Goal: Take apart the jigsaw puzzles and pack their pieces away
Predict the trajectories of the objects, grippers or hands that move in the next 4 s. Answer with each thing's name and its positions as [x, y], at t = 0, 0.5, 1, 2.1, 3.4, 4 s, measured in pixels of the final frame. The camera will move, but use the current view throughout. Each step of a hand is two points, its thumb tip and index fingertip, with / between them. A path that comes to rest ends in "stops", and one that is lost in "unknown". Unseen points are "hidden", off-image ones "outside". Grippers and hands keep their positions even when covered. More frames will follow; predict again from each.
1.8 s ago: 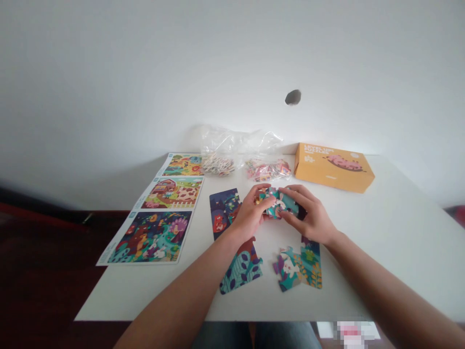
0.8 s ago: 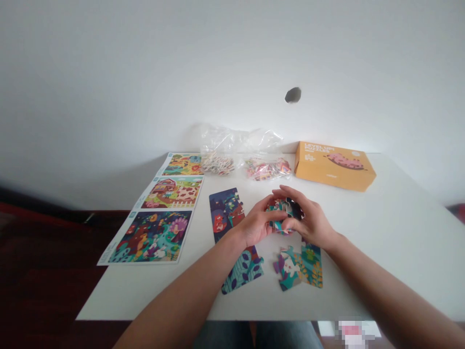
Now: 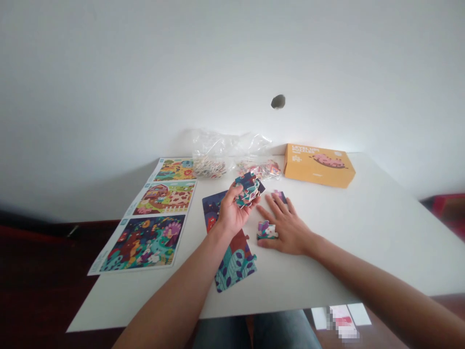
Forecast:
stack of colourful puzzle pieces: [249, 190] [246, 189] [245, 189] [246, 190] [246, 190] [259, 200]
puzzle pieces with white rabbit: [269, 232] [263, 228] [265, 235] [270, 227] [273, 217] [283, 197]
puzzle strip with yellow leaves: [280, 208] [270, 208] [270, 210] [277, 228] stops
left hand: [244, 187]/[243, 186] [240, 186]/[240, 184] [239, 185]/[240, 183] [240, 187]/[240, 183] [240, 187]/[240, 184] [264, 199]/[259, 187]
right hand: [259, 248]/[257, 208] [264, 242]/[261, 219] [264, 256]/[253, 223] [269, 247]/[257, 215] [272, 228]/[266, 210] [280, 205]/[283, 187]

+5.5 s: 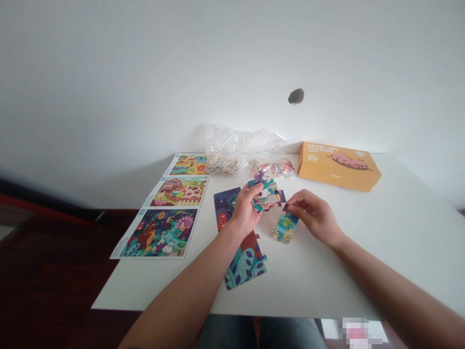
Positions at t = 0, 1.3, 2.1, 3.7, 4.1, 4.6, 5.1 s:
yellow puzzle box: [339, 167] [339, 167] [339, 167] [338, 166] [342, 166] [342, 171] [348, 170]
stack of colourful puzzle pieces: [265, 195] [286, 219] [291, 218] [273, 200] [273, 200] [272, 200] [272, 204]
puzzle strip with yellow leaves: [286, 224] [305, 206] [297, 211] hidden hidden hidden hidden
left hand: [263, 185]/[263, 186] [295, 216]/[293, 201] [296, 211]/[292, 201] [272, 193]/[272, 193] [270, 193]/[271, 194] [269, 193]/[268, 193] [272, 193]/[273, 193]
right hand: [291, 207]/[290, 207] [311, 188]/[317, 189] [308, 194]/[298, 191] [355, 175]/[369, 172] [394, 176]/[404, 158] [379, 171]/[383, 165] [395, 167]/[384, 180]

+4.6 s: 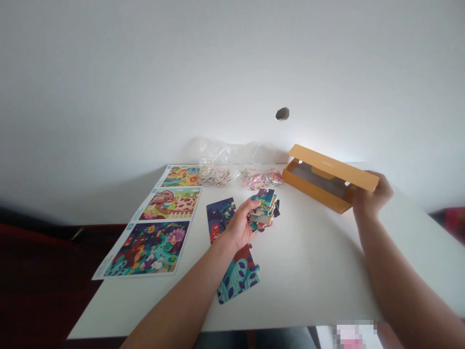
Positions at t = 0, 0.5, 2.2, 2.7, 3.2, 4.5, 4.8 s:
yellow puzzle box: [327, 180] [334, 178] stops
stack of colourful puzzle pieces: [264, 209] [264, 213] [314, 176] [314, 176] [314, 176] [308, 177] [312, 178]
right hand: [357, 180]/[360, 175] [371, 175]/[363, 188] [370, 175]/[363, 185] [370, 179]/[377, 183] [315, 183]/[330, 184] [313, 171]/[309, 169] [272, 204]/[265, 200]

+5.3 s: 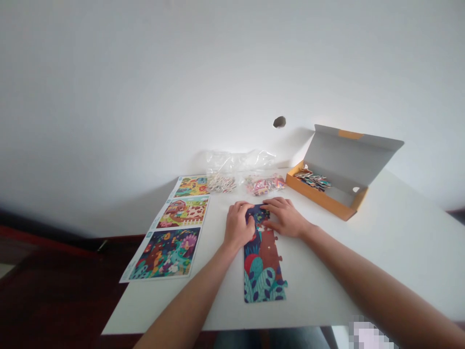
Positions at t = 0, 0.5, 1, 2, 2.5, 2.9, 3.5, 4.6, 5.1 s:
large puzzle section with tree and teal leaves: [262, 255] [262, 255] [265, 258] [265, 261] [267, 261] [271, 267] [271, 271] [272, 277] [273, 248]
small stack of dark puzzle pieces: hidden hidden hidden hidden [272, 210] [263, 210] [256, 205] [255, 211] [254, 211]
left hand: [250, 218]/[255, 208] [251, 219]/[256, 209] [254, 222]/[258, 211] [251, 213]/[252, 203] [251, 213]/[251, 205] [257, 214]/[257, 204] [252, 207]/[250, 200] [255, 213]/[257, 205] [255, 213]/[256, 205]
right hand: [265, 222]/[261, 209] [267, 228]/[265, 213] [270, 222]/[269, 206] [269, 219]/[264, 207] [274, 213]/[273, 204] [266, 214]/[265, 202] [262, 225]/[263, 197] [263, 237]/[267, 215] [274, 235]/[280, 218]

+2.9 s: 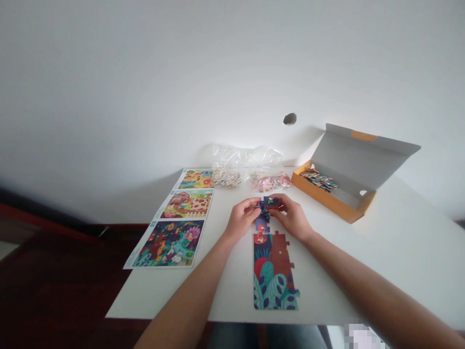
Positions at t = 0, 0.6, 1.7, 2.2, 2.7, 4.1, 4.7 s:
large puzzle section with tree and teal leaves: [273, 264] [273, 268] [274, 274] [275, 246] [277, 241] [279, 245] [276, 235]
small stack of dark puzzle pieces: [267, 207] [260, 201] [259, 208] [258, 207] stops
right hand: [271, 211]/[269, 199] [266, 221]/[268, 194] [267, 234]/[270, 212] [277, 232]/[284, 216] [279, 219]/[278, 212] [272, 220]/[274, 213] [270, 236]/[274, 218]

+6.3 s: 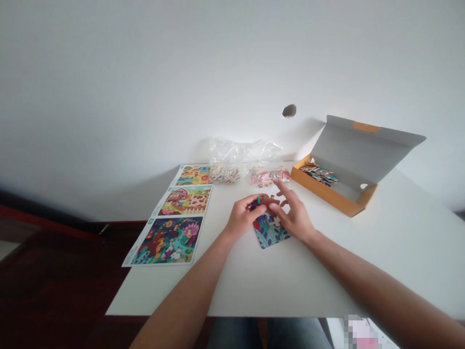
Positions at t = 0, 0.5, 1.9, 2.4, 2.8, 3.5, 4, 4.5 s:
large puzzle section with tree and teal leaves: [270, 230] [266, 228] [264, 224] [265, 221] [272, 210] [268, 207] [274, 201] [269, 216]
small stack of dark puzzle pieces: [258, 204] [238, 201] [250, 212] [252, 212] [254, 213] [255, 214] [256, 214] [255, 209]
left hand: [266, 206]/[266, 196] [239, 193]/[242, 189] [258, 207]/[259, 196] [258, 205]/[257, 195] [259, 208]/[260, 196] [263, 207]/[263, 199] stops
right hand: [270, 210]/[275, 182] [266, 247]/[256, 211] [269, 233]/[257, 214] [270, 223]/[263, 220] [275, 215]/[274, 211] [273, 212]/[271, 208] [277, 205]/[280, 206] [277, 218]/[266, 214]

